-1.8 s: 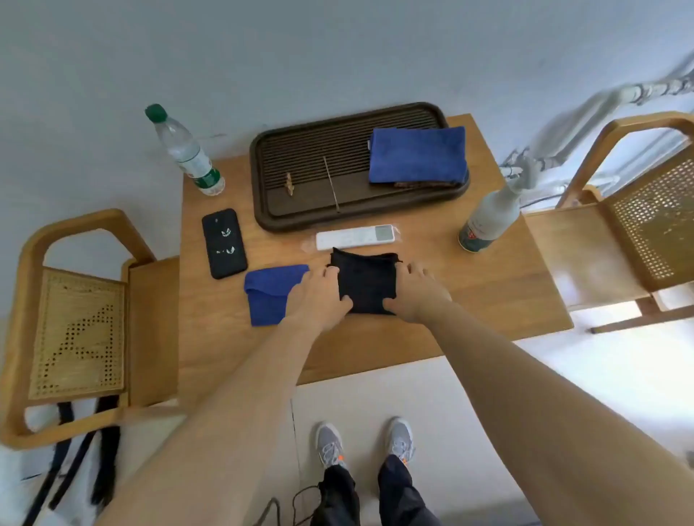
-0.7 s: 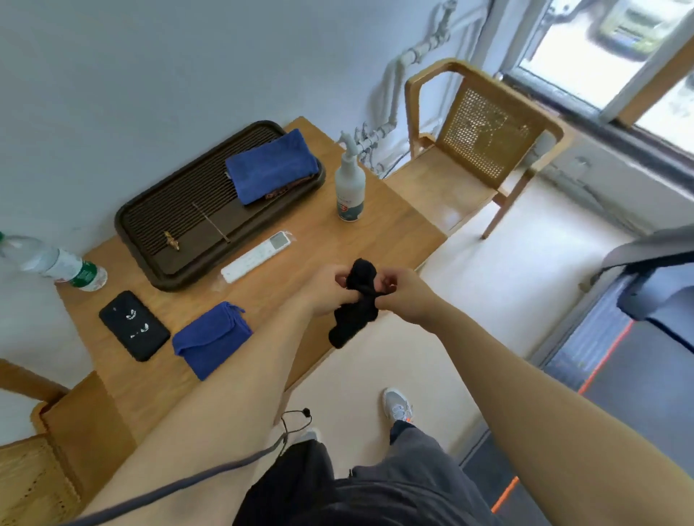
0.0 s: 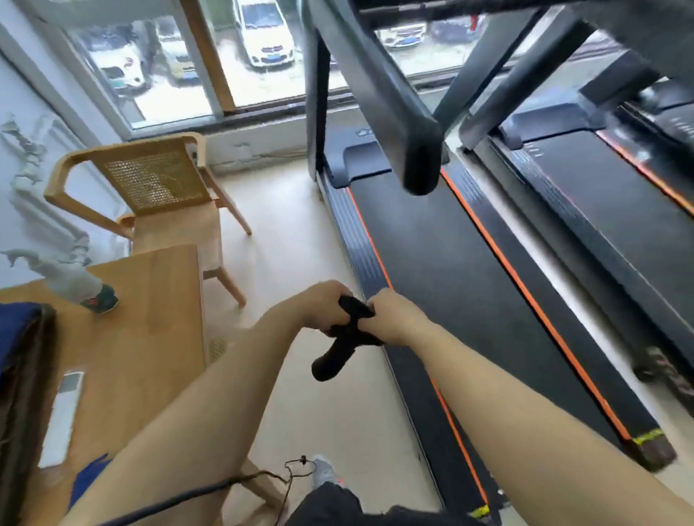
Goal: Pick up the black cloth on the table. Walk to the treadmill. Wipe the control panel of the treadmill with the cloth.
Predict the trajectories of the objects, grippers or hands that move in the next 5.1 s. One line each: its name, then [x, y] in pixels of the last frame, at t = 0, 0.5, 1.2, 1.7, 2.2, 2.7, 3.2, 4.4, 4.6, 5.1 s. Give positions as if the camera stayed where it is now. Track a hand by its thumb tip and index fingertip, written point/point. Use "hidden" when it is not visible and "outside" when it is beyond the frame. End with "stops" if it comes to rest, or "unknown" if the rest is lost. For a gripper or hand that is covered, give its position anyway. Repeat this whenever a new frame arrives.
black cloth: [346, 337] [612, 383] [673, 233] [673, 53] outside outside outside outside outside outside
left hand: [338, 319]/[343, 320] [559, 316]/[565, 310] [647, 176]/[635, 186] [630, 16]/[615, 31] outside outside outside outside outside outside
right hand: [364, 324]/[373, 327] [645, 361]/[673, 374] outside outside outside outside outside outside outside outside

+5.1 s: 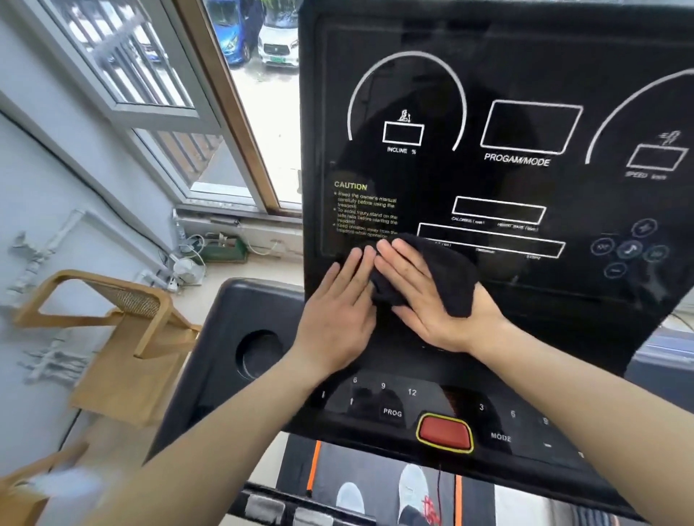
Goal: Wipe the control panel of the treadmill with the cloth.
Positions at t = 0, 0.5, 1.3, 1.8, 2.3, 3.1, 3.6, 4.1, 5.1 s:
black cloth: [436, 273] [386, 282] [562, 191] outside [606, 228] [610, 224] [603, 289] [604, 243] [672, 180]
left hand: [368, 302]/[370, 274] [316, 311]/[323, 276] [449, 215]/[466, 172] [570, 133]/[602, 73] [525, 225]/[547, 195] [531, 224]/[560, 187] [521, 277]/[542, 261] [566, 216]/[547, 205] [619, 163]/[617, 174]
right hand: [396, 301]/[383, 252] [356, 310]/[342, 265] [489, 223]/[505, 158] [624, 131]/[659, 43] [556, 252]/[582, 185] [561, 250]/[594, 183] [554, 312]/[576, 258] [656, 247]/[680, 235] [669, 186]/[681, 197]

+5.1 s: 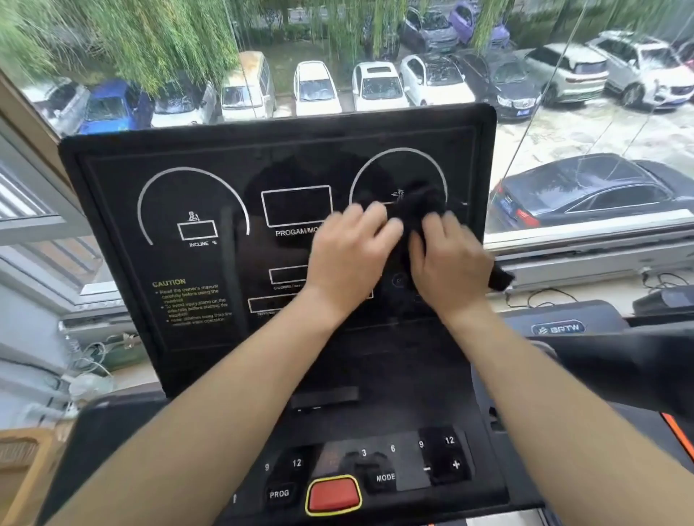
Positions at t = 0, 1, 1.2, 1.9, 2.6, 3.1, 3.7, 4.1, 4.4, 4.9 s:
black cloth: [418, 222] [289, 322] [195, 181] [201, 381] [256, 463] [229, 449] [248, 414] [340, 399] [413, 416] [383, 432]
left hand: [377, 218]/[379, 226] [256, 335]/[255, 342] [160, 204]/[167, 202] [185, 382]/[190, 365] [206, 479]/[209, 473] [194, 470]/[193, 461] [214, 429]/[217, 417] [312, 398]/[319, 389] [386, 424]/[389, 422] [352, 443]/[353, 439]
right hand: [420, 226]/[433, 232] [293, 338]/[304, 328] [204, 205]/[223, 190] [215, 380]/[226, 367] [235, 515]/[242, 453] [216, 505]/[220, 437] [262, 458]/[248, 405] [357, 433]/[341, 383] [410, 464]/[415, 408] [382, 477]/[377, 420]

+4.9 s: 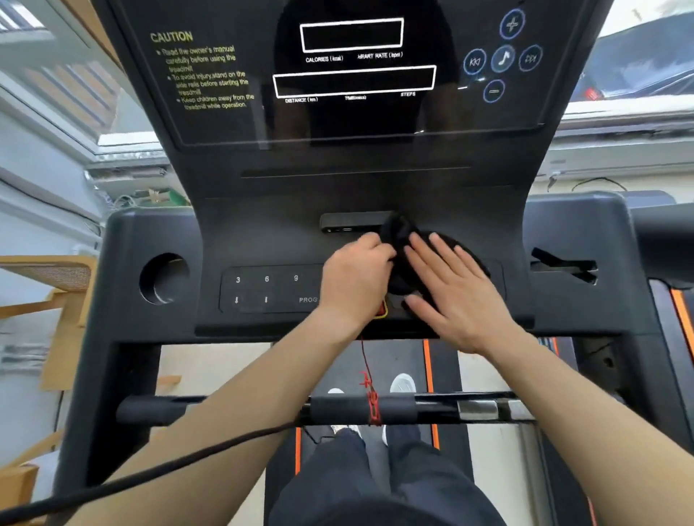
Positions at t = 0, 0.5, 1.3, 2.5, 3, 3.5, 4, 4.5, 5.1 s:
black cloth: [418, 258] [360, 285] [250, 288] [330, 288] [479, 298] [505, 287] [514, 296] [484, 301] [312, 316]
left hand: [384, 265]/[385, 262] [330, 301]/[329, 298] [226, 307]/[230, 306] [289, 295]/[292, 292] [449, 300]/[451, 298] [481, 285]/[482, 285] [497, 296]/[491, 299] [453, 317]/[457, 318] [273, 322]/[281, 314]
right hand: [412, 296]/[412, 249] [331, 334]/[352, 278] [250, 329]/[254, 279] [304, 330]/[326, 285] [461, 335]/[483, 294] [488, 323]/[511, 286] [507, 339]/[518, 301] [492, 336]/[495, 297] [339, 347]/[321, 321]

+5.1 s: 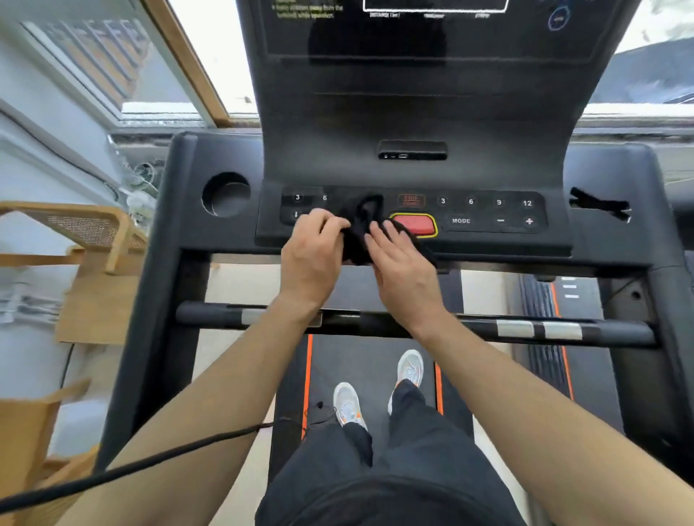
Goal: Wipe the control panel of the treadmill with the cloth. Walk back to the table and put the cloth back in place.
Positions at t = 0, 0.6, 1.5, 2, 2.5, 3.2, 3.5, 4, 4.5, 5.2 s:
black cloth: [365, 230] [428, 241] [327, 216] [525, 223] [446, 312] outside outside outside outside outside
left hand: [332, 230]/[339, 224] [408, 243]/[411, 244] [301, 217]/[309, 211] [492, 236]/[495, 231] [422, 336]/[422, 304] outside outside outside unknown
right hand: [386, 266]/[371, 239] [458, 261]/[438, 248] [349, 250]/[338, 226] [521, 256]/[516, 232] [485, 280]/[477, 254] outside outside unknown

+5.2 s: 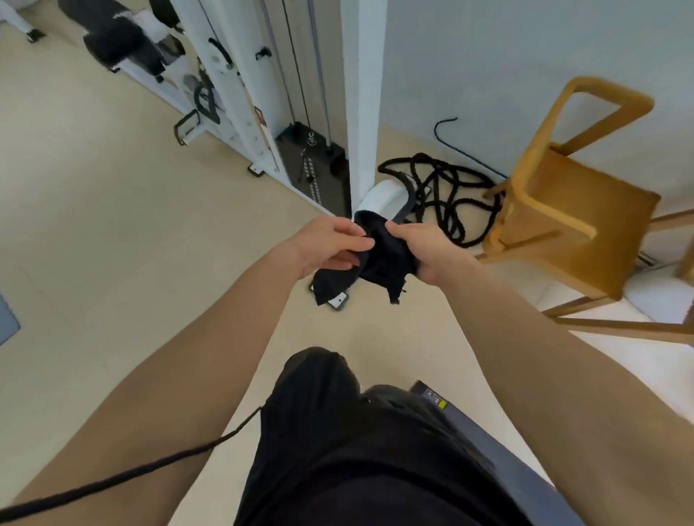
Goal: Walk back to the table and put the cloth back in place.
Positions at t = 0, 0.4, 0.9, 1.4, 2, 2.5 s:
black cloth: [374, 260] [534, 183] outside outside outside outside
left hand: [372, 245]/[366, 243] [549, 174]/[553, 173] outside outside outside outside
right hand: [385, 228]/[381, 236] [556, 172]/[550, 173] outside outside outside outside

